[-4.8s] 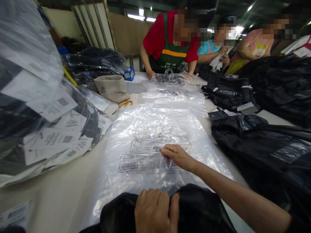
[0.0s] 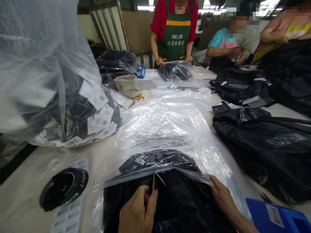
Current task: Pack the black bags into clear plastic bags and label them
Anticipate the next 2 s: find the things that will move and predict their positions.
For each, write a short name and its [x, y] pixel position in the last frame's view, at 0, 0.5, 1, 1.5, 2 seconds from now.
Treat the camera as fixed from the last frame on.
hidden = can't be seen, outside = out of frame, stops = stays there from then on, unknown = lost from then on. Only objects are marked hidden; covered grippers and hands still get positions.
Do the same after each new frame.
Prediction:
bunch of paper hang tags: hidden [151, 193] [141, 188] [135, 185] [135, 185]

